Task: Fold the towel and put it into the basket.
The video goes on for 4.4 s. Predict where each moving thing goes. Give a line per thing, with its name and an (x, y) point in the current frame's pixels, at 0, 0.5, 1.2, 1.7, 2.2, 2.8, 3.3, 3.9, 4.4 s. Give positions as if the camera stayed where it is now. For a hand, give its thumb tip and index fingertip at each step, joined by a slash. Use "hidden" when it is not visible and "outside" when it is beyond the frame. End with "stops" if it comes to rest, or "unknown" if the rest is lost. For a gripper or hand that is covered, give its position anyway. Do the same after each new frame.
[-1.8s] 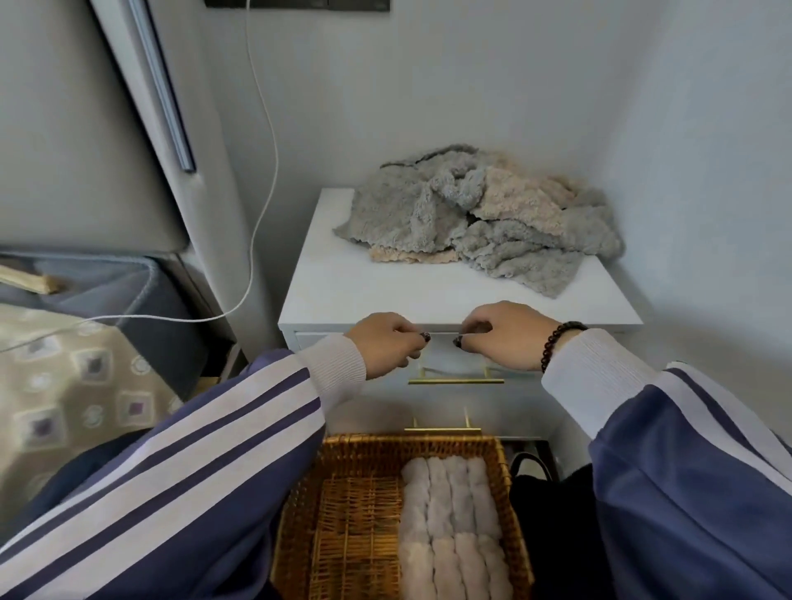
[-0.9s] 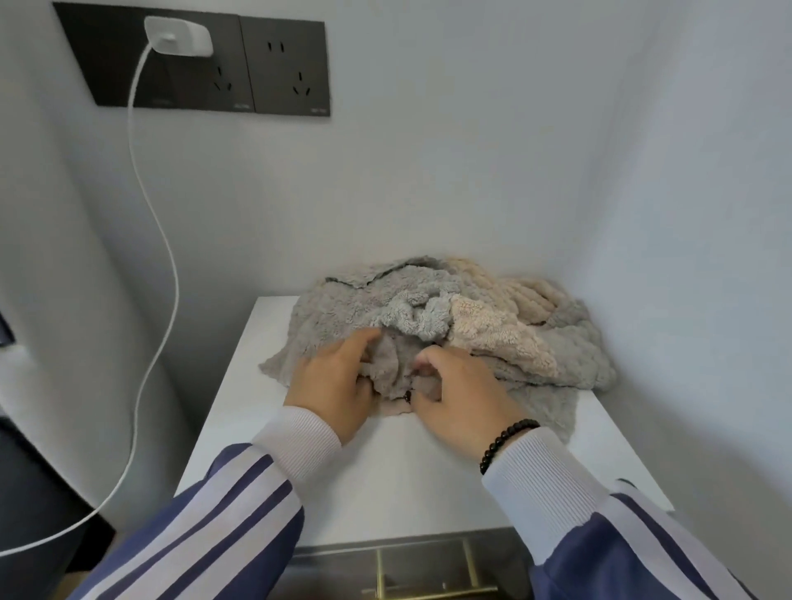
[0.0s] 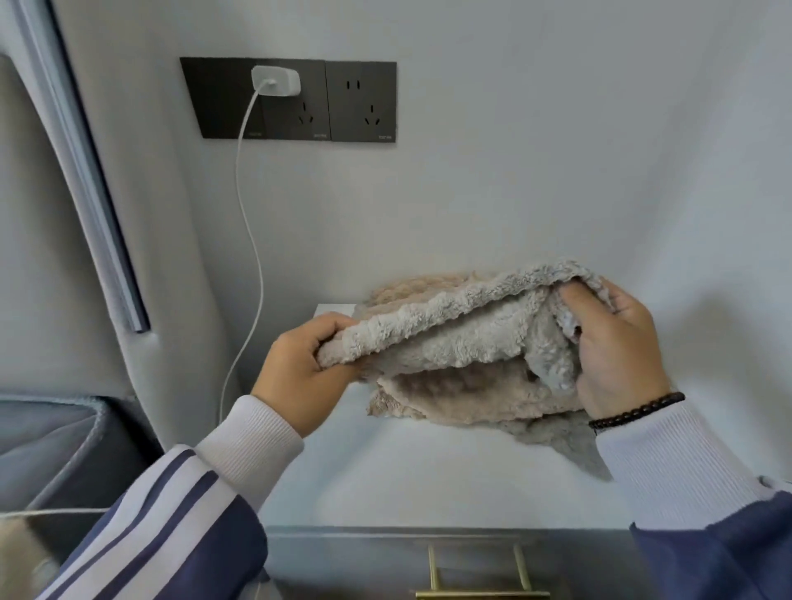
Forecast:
gray textured towel: (470, 324) (481, 513) (432, 486) (438, 463) (435, 513) (418, 378) (434, 543) (422, 572) (424, 513)
left hand: (355, 357)/(369, 344) (369, 419)/(361, 399) (350, 372)/(349, 379) (357, 340)/(361, 340) (348, 388)/(345, 395) (265, 315)/(274, 291) (276, 482)/(270, 470) (305, 512)/(293, 509) (313, 433)/(303, 450)
right hand: (552, 280)/(541, 273) (582, 398)/(577, 406) (495, 385)/(517, 400) (489, 353)/(508, 365) (521, 398)/(544, 415) (587, 292)/(572, 283) (641, 567)/(617, 540) (564, 572)/outside (535, 449)/(587, 474)

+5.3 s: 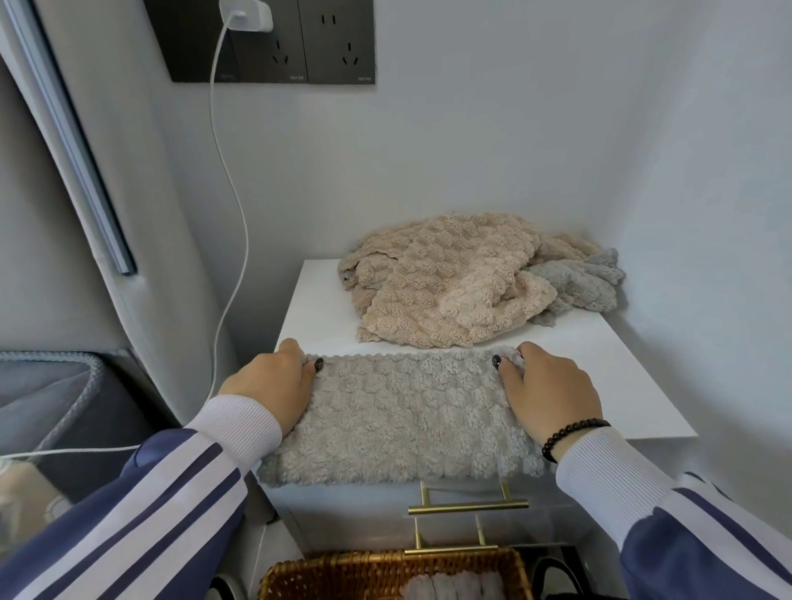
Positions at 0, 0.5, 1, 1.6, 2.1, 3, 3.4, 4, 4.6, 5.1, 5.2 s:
gray textured towel: (406, 417) (412, 417) (407, 413) (415, 408) (416, 405) (437, 391) (435, 411) (443, 435) (440, 436) (449, 498) (450, 498)
left hand: (312, 352)/(294, 362) (343, 373)/(335, 347) (389, 421)/(378, 352) (380, 527)/(394, 419) (330, 431)/(372, 399) (325, 316)/(316, 335) (375, 326)/(370, 348) (415, 341)/(434, 367) (421, 359)/(437, 364) (424, 375)/(451, 401) (423, 364)/(436, 419)
right hand: (505, 352)/(521, 370) (481, 343)/(475, 317) (423, 407)/(436, 346) (450, 512)/(431, 416) (507, 414)/(483, 413) (541, 321)/(573, 349) (497, 328)/(531, 345) (450, 373)/(450, 326) (467, 383)/(442, 324) (450, 390)/(434, 380) (445, 390)/(435, 380)

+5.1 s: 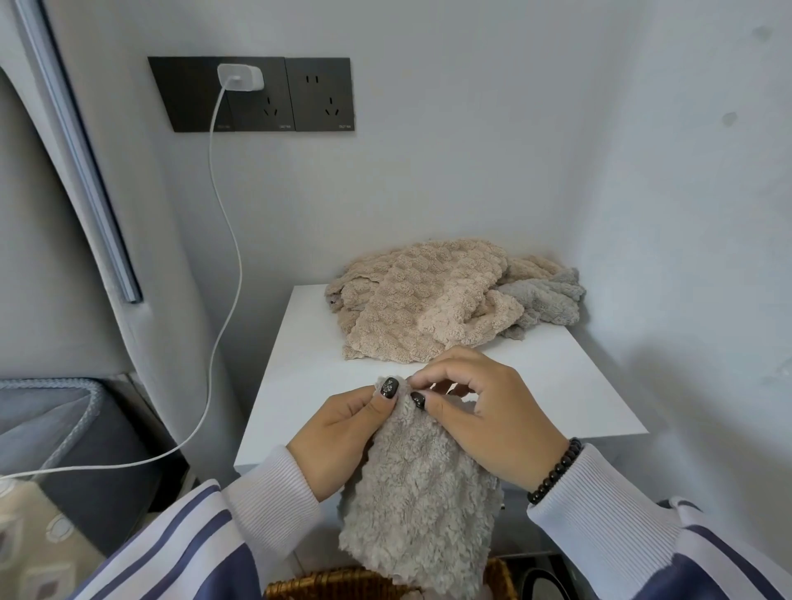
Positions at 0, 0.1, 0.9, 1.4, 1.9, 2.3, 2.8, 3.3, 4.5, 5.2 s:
gray textured towel: (418, 489) (419, 488) (409, 464) (410, 429) (427, 484) (399, 433) (391, 437) (402, 337) (387, 405) (391, 396)
left hand: (396, 382)/(422, 406) (395, 372)/(410, 422) (394, 366)/(409, 406) (396, 397)/(398, 370) (409, 423)/(401, 393) (367, 363)/(367, 387) (376, 370)/(375, 364) (355, 346)/(354, 327) (346, 392)/(332, 407) (355, 374)/(356, 353)
right hand: (420, 395)/(405, 386) (415, 395)/(405, 386) (422, 387)/(415, 381) (422, 365)/(449, 335) (404, 430)/(409, 399) (412, 436)/(420, 386) (422, 404)/(435, 369) (448, 354)/(450, 324) (430, 389)/(443, 397) (428, 380)/(414, 367)

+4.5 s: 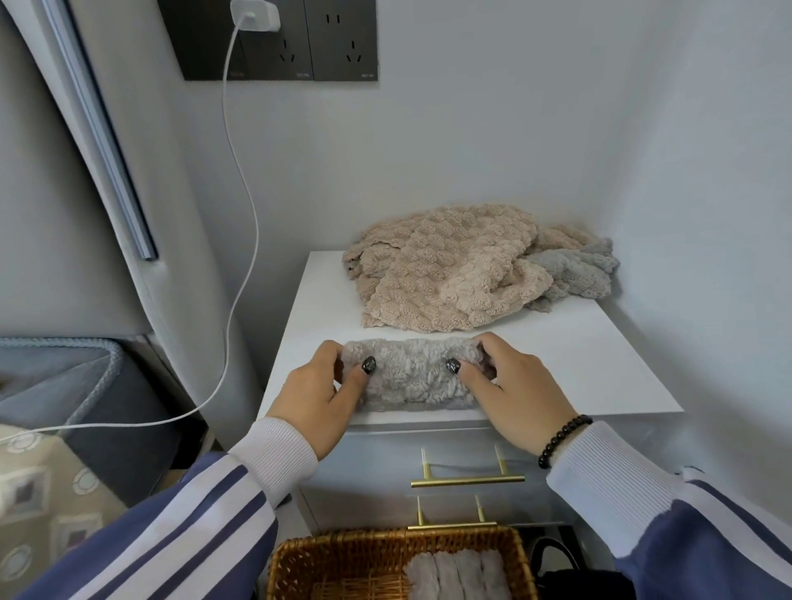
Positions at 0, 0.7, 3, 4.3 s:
gray textured towel: (411, 374) (414, 363) (367, 597) (401, 596)
left hand: (368, 359)/(353, 373) (376, 342)/(377, 320) (371, 595)/outside (413, 561)/(412, 585)
right hand: (455, 358)/(470, 367) (452, 350)/(438, 337) outside outside

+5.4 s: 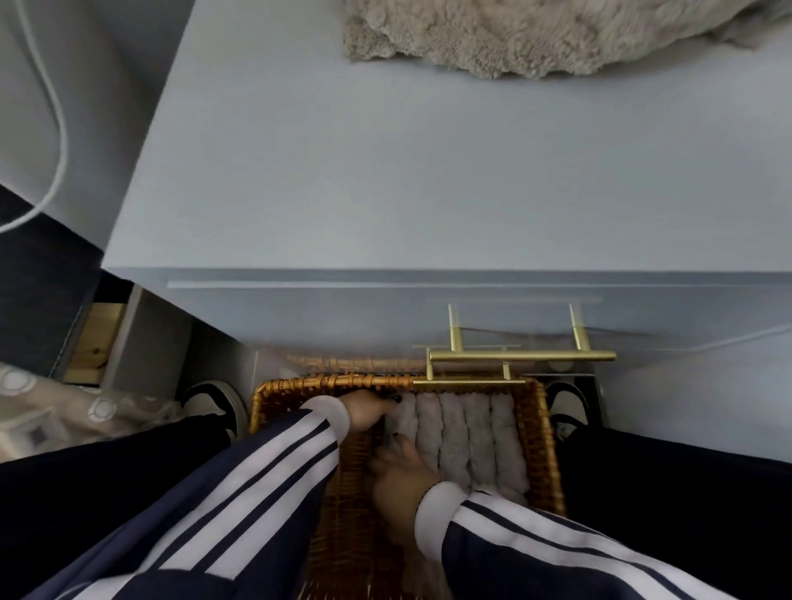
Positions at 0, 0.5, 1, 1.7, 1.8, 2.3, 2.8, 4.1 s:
beige textured towel: (538, 31) (538, 31) (538, 31) outside outside outside (504, 74) (541, 211)
left hand: (399, 407)/(394, 412) (372, 397)/(370, 380) (393, 312)/(399, 325) (431, 61)/(434, 6) (433, 66)/(434, 9) outside outside unknown
right hand: (389, 510)/(379, 478) (426, 467)/(432, 448) (440, 471)/(542, 490) (616, 38)/outside (636, 22)/(632, 4) unknown

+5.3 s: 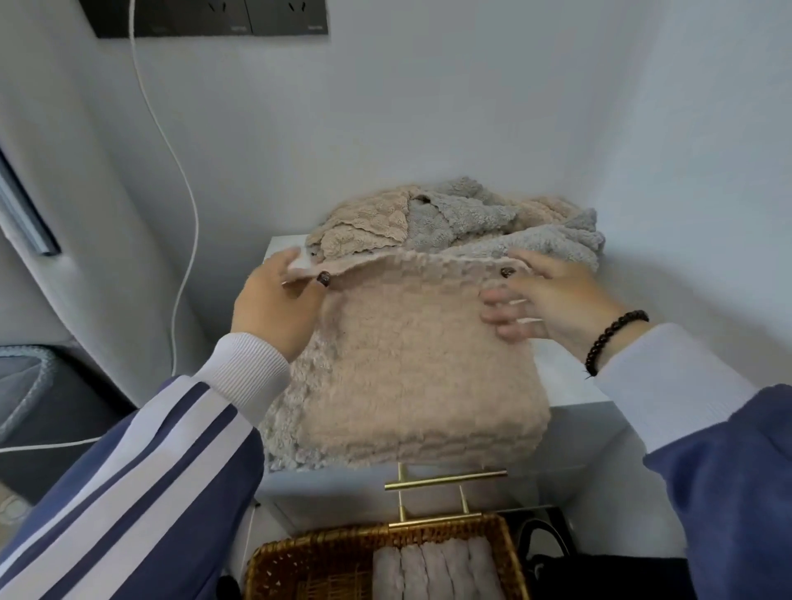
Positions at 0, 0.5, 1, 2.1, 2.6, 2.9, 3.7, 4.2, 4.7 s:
beige textured towel: (415, 361) (401, 365) (393, 368) (402, 372) (387, 344) (390, 351) (385, 368) (384, 373) (378, 371)
left hand: (316, 276)/(302, 245) (375, 353)/(349, 295) (327, 500)/(355, 399) (303, 277)/(317, 301) (272, 240)/(286, 241) (258, 272)/(270, 269) (252, 390)/(257, 405) (257, 415)/(228, 432) (306, 344)/(315, 315)
right hand: (498, 281)/(506, 253) (420, 361)/(430, 309) (414, 474)/(400, 363) (476, 294)/(481, 298) (461, 239)/(451, 239) (491, 274)/(486, 265) (508, 376)/(522, 375) (508, 389)/(544, 395) (434, 315)/(426, 286)

